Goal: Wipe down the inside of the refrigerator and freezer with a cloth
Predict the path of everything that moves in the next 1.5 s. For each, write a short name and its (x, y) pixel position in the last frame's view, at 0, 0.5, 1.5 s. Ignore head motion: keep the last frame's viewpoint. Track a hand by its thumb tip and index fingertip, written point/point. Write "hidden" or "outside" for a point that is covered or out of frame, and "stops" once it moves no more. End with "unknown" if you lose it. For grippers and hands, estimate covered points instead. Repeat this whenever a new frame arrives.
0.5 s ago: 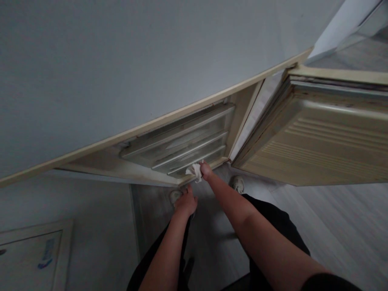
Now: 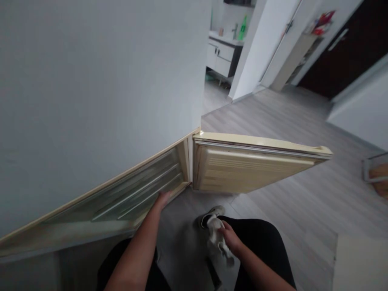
white cloth: (218, 238) (248, 249) (215, 245)
right hand: (218, 231)/(216, 227) (253, 253)/(247, 237) (218, 251)/(223, 234)

